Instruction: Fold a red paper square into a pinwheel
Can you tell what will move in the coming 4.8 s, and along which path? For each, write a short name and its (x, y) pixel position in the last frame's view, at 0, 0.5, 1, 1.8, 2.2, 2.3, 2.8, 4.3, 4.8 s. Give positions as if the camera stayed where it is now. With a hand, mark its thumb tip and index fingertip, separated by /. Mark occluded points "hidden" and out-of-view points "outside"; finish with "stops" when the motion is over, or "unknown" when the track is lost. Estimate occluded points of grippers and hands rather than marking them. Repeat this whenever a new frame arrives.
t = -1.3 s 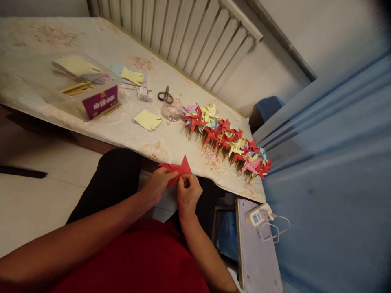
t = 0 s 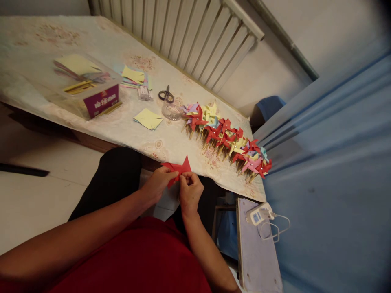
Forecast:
red paper pinwheel: (180, 170) (182, 175) (181, 178) (184, 172) (183, 171) (183, 171) (182, 170) (184, 116) (184, 119)
left hand: (180, 174)/(174, 177) (181, 175)/(176, 178) (180, 180)/(179, 181) (182, 175)/(185, 173) (185, 172)/(183, 175) (184, 172)/(182, 174) (184, 172)/(183, 173) (184, 116)/(183, 118) (185, 118)/(186, 119)
right hand: (183, 176)/(181, 176) (193, 171)/(192, 172) (180, 179)/(182, 180) (186, 172)/(187, 171) (184, 170)/(184, 170) (183, 171)/(183, 170) (182, 170)/(182, 172) (195, 126)/(193, 122) (187, 127)/(185, 124)

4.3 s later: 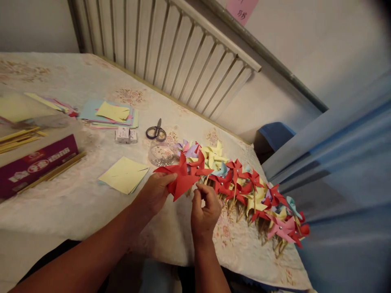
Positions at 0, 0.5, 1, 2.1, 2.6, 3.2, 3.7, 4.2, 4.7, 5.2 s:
red paper pinwheel: (181, 177) (181, 178) (185, 179) (185, 180) (186, 181) (186, 182) (186, 181) (182, 184) (181, 188) (181, 189)
left hand: (180, 176)/(180, 180) (183, 179)/(184, 179) (184, 182)/(183, 185) (186, 183)/(187, 188) (186, 184)/(184, 188) (187, 184)/(186, 188) (187, 183)/(187, 185) (182, 187)/(185, 185) (180, 192)/(182, 191) (179, 193)/(181, 195)
right hand: (199, 191)/(195, 186) (186, 191)/(182, 187) (188, 188)/(186, 194) (188, 186)/(186, 193) (186, 187)/(186, 194) (185, 187)/(185, 194) (189, 187)/(191, 190) (186, 189)/(187, 187) (179, 193)/(178, 193) (179, 193)/(177, 191)

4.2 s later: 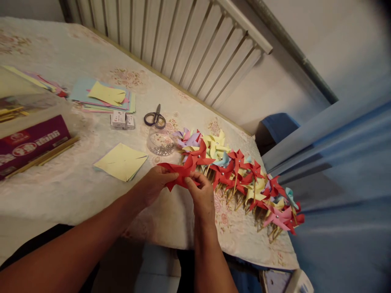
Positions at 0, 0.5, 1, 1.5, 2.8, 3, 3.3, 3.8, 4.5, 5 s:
red paper pinwheel: (181, 173) (180, 176) (180, 177) (177, 178) (164, 174) (154, 162) (120, 144) (111, 140) stops
left hand: (182, 176)/(185, 174) (179, 180)/(181, 179) (179, 182)/(181, 183) (178, 183)/(179, 185) (162, 177)/(167, 175) (151, 162)/(153, 163) (121, 143)/(122, 147) (112, 140)/(110, 144) stops
right hand: (186, 177)/(187, 175) (179, 181)/(178, 181) (179, 182)/(176, 179) (177, 183)/(176, 179) (157, 187)/(153, 195) (159, 185)/(155, 190) (166, 155)/(163, 157) (162, 145)/(159, 144) (159, 145)/(163, 142) (164, 134)/(158, 133)

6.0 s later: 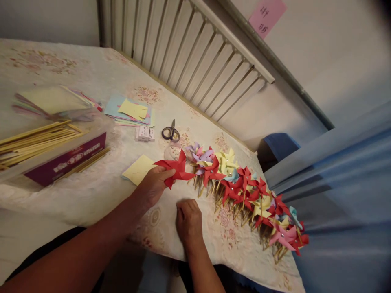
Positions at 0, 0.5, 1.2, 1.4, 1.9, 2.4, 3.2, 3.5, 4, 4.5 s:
red paper pinwheel: (177, 169) (183, 173) (185, 174) (185, 175) (188, 176) (192, 180) (197, 185) (200, 189) stops
left hand: (178, 170)/(176, 174) (185, 174)/(181, 176) (186, 174)/(183, 174) (186, 175)/(184, 174) (188, 176)/(183, 178) (191, 180)/(186, 182) (196, 186)/(195, 187) (199, 191)/(200, 191) (201, 193)/(201, 193) (200, 194)/(198, 196)
right hand: (182, 207)/(174, 209) (179, 210)/(170, 210) (179, 208)/(172, 208) (179, 207)/(173, 208) (183, 206)/(179, 210) (182, 207)/(180, 210) (206, 207)/(202, 211) (209, 200)/(205, 202) (206, 197)/(203, 201) (205, 198)/(202, 202)

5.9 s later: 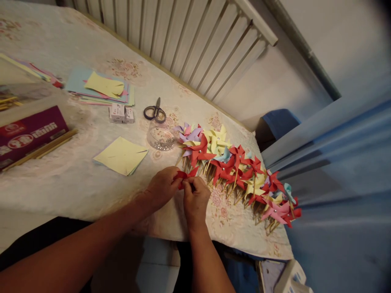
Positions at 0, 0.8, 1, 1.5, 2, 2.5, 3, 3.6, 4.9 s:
right hand: (187, 181)/(183, 187) (186, 181)/(182, 186) (185, 181)/(181, 186) (183, 181)/(180, 185) (182, 179)/(184, 179) (180, 179)/(181, 177) stops

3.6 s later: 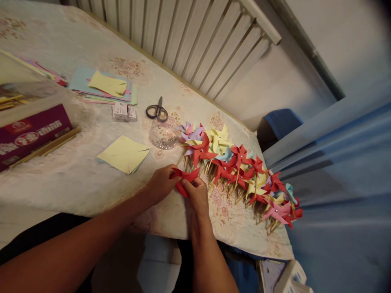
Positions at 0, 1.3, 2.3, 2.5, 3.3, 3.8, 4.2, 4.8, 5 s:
right hand: (182, 180)/(182, 178) (182, 179)/(182, 177) (182, 180)/(182, 178) (182, 179)/(182, 179) (182, 179)/(182, 179) (182, 180)/(180, 178) (183, 180)/(180, 178) (186, 178)/(186, 179) (190, 177)/(189, 178)

